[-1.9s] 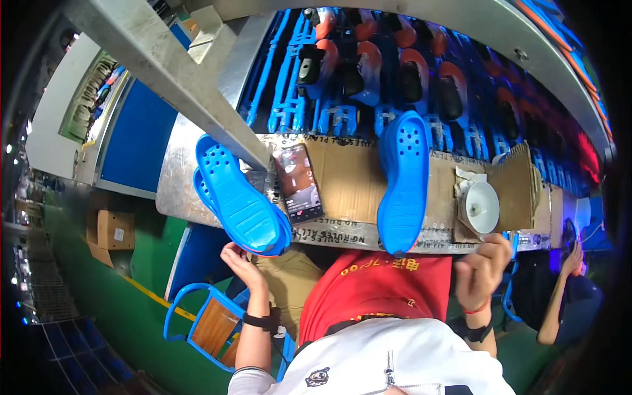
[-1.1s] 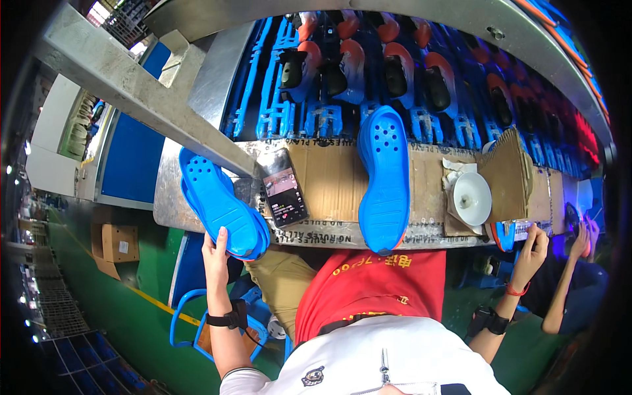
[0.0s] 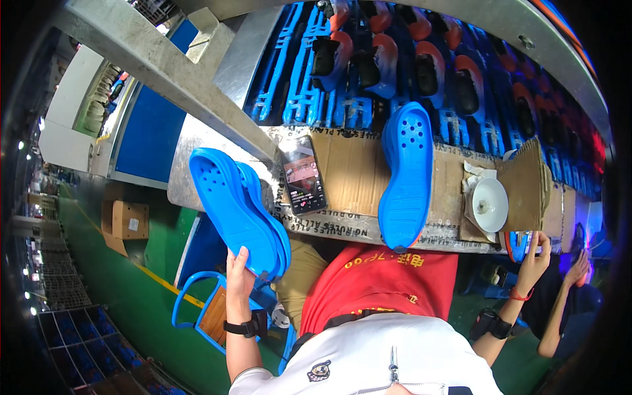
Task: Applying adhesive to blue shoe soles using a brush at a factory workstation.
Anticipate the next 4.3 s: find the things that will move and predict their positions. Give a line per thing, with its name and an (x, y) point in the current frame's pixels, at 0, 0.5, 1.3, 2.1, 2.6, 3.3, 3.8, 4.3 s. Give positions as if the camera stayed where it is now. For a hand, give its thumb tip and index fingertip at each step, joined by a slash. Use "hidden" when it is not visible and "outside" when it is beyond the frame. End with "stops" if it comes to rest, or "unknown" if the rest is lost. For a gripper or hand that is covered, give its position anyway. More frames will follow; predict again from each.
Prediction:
blue shoe sole: (407, 176) (407, 176) (407, 176) (407, 176) (407, 176) (403, 167) (419, 164) (414, 152)
blue shoe sole: (235, 211) (306, 185) (355, 162) (396, 154) (385, 170) stops
small white-tipped adhesive brush: hidden hidden hidden hidden (515, 222) (486, 207) (479, 201) (479, 200)
left hand: (243, 247)/(241, 230) (300, 237)/(294, 209) (339, 195)/(324, 173) (356, 187)/(345, 167) (371, 181)/(352, 167) (391, 221)/(385, 168) (414, 236)/(408, 186) (425, 229)/(414, 177)
right hand: (537, 235)/(537, 235) (535, 235)/(535, 235) (532, 234)/(531, 235) (527, 235)/(532, 233) (515, 223)/(518, 226) (490, 213)/(493, 210) (485, 206)/(487, 204) (483, 206)/(486, 202)

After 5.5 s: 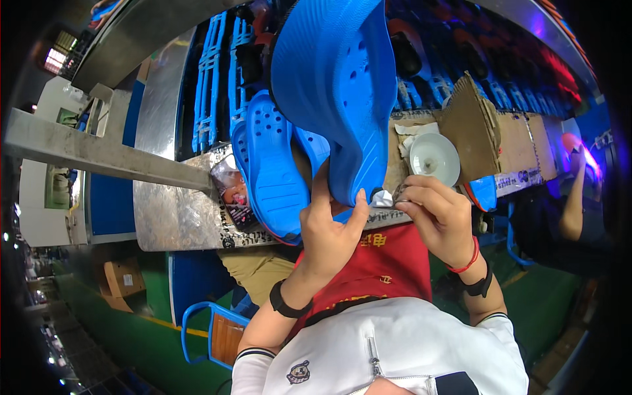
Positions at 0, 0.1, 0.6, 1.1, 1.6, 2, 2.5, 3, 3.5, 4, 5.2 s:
blue shoe sole: (344, 94) (340, 97) (338, 95) (384, 81) outside stops
blue shoe sole: (275, 168) (275, 168) (275, 168) (275, 168) (275, 168) (275, 168) (256, 146) (296, 114) (301, 115) (320, 108) outside
small white-tipped adhesive brush: (386, 199) (388, 197) (398, 188) (485, 167) (477, 176) (423, 187) (417, 189) (373, 208) (368, 212) (411, 190) hidden
left hand: (363, 193)/(331, 156) (363, 194)/(331, 156) (362, 195)/(325, 154) (423, 211)/(376, 142) outside (255, 199)/(243, 198) (266, 194)/(243, 174) (328, 211)/(288, 179) (332, 215)/(290, 183) (342, 205)/(293, 174) (306, 197)/(293, 182)
right hand: (404, 204)/(408, 195) (403, 203)/(408, 193) (412, 196)/(417, 187) (489, 183)/(499, 178) (489, 188)/(497, 184) (436, 195)/(441, 189) (431, 199)/(435, 192) (388, 219)/(392, 210) (386, 217)/(390, 208) (423, 201)/(430, 195) (418, 170)/(421, 156)

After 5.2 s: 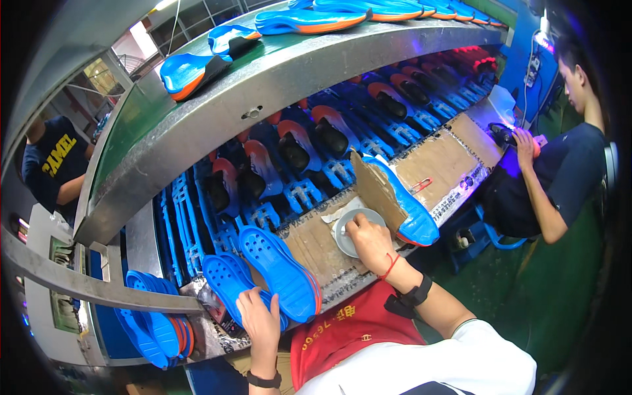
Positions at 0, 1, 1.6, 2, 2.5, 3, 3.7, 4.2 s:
blue shoe sole: (279, 273) (250, 249) (254, 227) (255, 225) (242, 219) (130, 89) hidden hidden
small white-tipped adhesive brush: hidden (348, 239) (319, 290) (318, 286) (343, 262) (359, 251) (352, 235) (353, 236)
left hand: (273, 299)/(259, 291) (293, 292)/(262, 269) (298, 294)/(261, 274) (298, 295)/(263, 274) (293, 292)/(249, 277) (123, 101)/(134, 97) (248, 329)/(226, 316) (271, 316)/(252, 292)
right hand: (357, 241)/(353, 230) (361, 243)/(361, 238) (333, 290)/(330, 283) (333, 286)/(330, 279) (358, 263)/(359, 258) (374, 252)/(375, 249) (358, 236)/(361, 233) (359, 236)/(362, 233)

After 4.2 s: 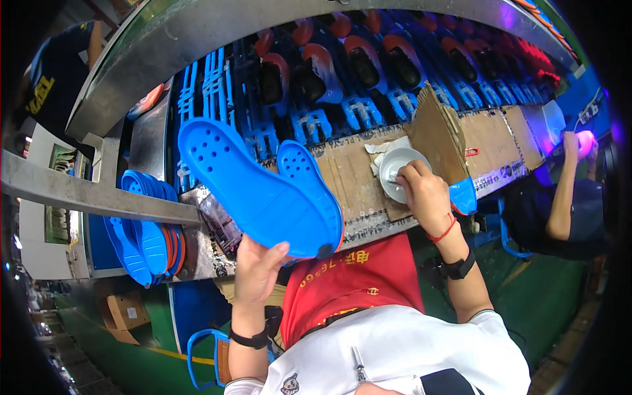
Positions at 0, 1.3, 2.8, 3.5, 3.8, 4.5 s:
blue shoe sole: (259, 193) (291, 138) hidden hidden hidden outside
blue shoe sole: (308, 183) hidden (302, 194) (288, 152) (302, 151) (290, 143)
small white-tipped adhesive brush: (394, 177) (382, 201) (396, 175) (355, 225) (350, 233) (387, 206)
left hand: (286, 245)/(268, 211) (326, 226)/(286, 196) (294, 237)/(288, 214) (325, 230)/(292, 196) (328, 230)/(296, 199) (320, 230)/(281, 192)
right hand: (401, 180)/(404, 177) (398, 208)/(402, 201) (403, 177)/(407, 176) (369, 230)/(371, 223) (365, 239)/(366, 231) (400, 216)/(405, 208)

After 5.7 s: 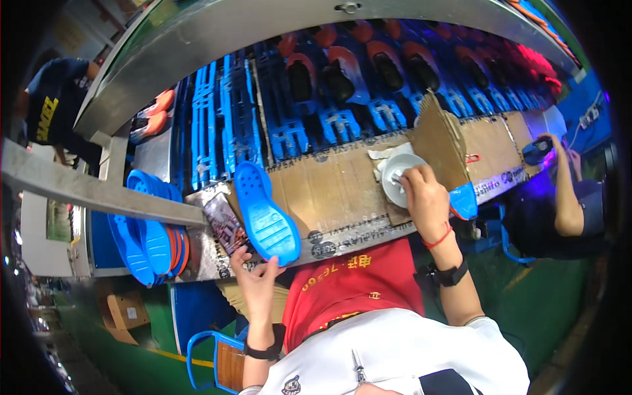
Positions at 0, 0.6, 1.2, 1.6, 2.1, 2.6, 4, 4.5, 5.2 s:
blue shoe sole: (266, 214) (280, 177) (291, 142) (292, 143) (179, 3) (174, 2) hidden hidden hidden
stack of blue and orange soles: (161, 232) (161, 232) (161, 232) (161, 232) (161, 232) (161, 232) (169, 277) (262, 184) (301, 174)
small white-tipped adhesive brush: (398, 179) (398, 183) (353, 231) (358, 218) (372, 212) (385, 207) (369, 225) (401, 223) (463, 185)
left hand: (275, 260)/(247, 248) (306, 238)/(286, 208) (326, 233)/(303, 217) (325, 231)/(299, 208) (139, 33)/(166, 29) (167, 264)/(157, 263) (188, 327)/(188, 317) (269, 258)/(269, 237) (309, 234)/(295, 223)
right hand: (405, 180)/(408, 177) (411, 187)/(412, 185) (369, 236)/(371, 227) (376, 227)/(378, 218) unknown

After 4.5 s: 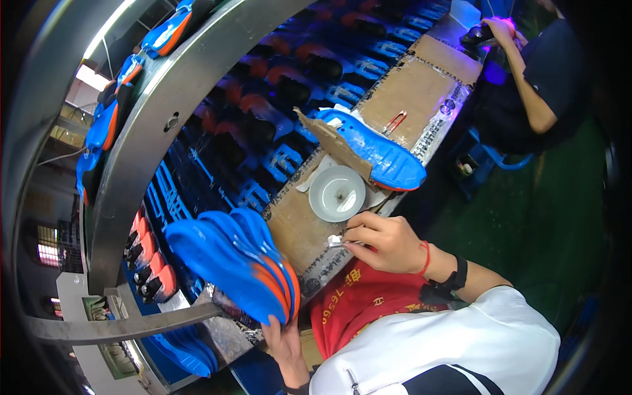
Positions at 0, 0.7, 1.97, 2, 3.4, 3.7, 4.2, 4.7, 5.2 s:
stack of blue and orange soles: (237, 265) (265, 237) stops
small white-tipped adhesive brush: (338, 241) (395, 157) (356, 141) (355, 141) (358, 136) (350, 137) (353, 152) (355, 134) (353, 152)
left hand: (267, 318)/(263, 301) (291, 283)/(281, 277) (287, 281)/(256, 272) stops
right hand: (350, 248)/(351, 242) (406, 154)/(408, 153) (372, 154)/(372, 149) (372, 156)/(372, 151) (366, 138)/(370, 137) (366, 150)/(365, 145) (373, 175)/(369, 168) (366, 138)/(369, 138) (371, 166)/(372, 164)

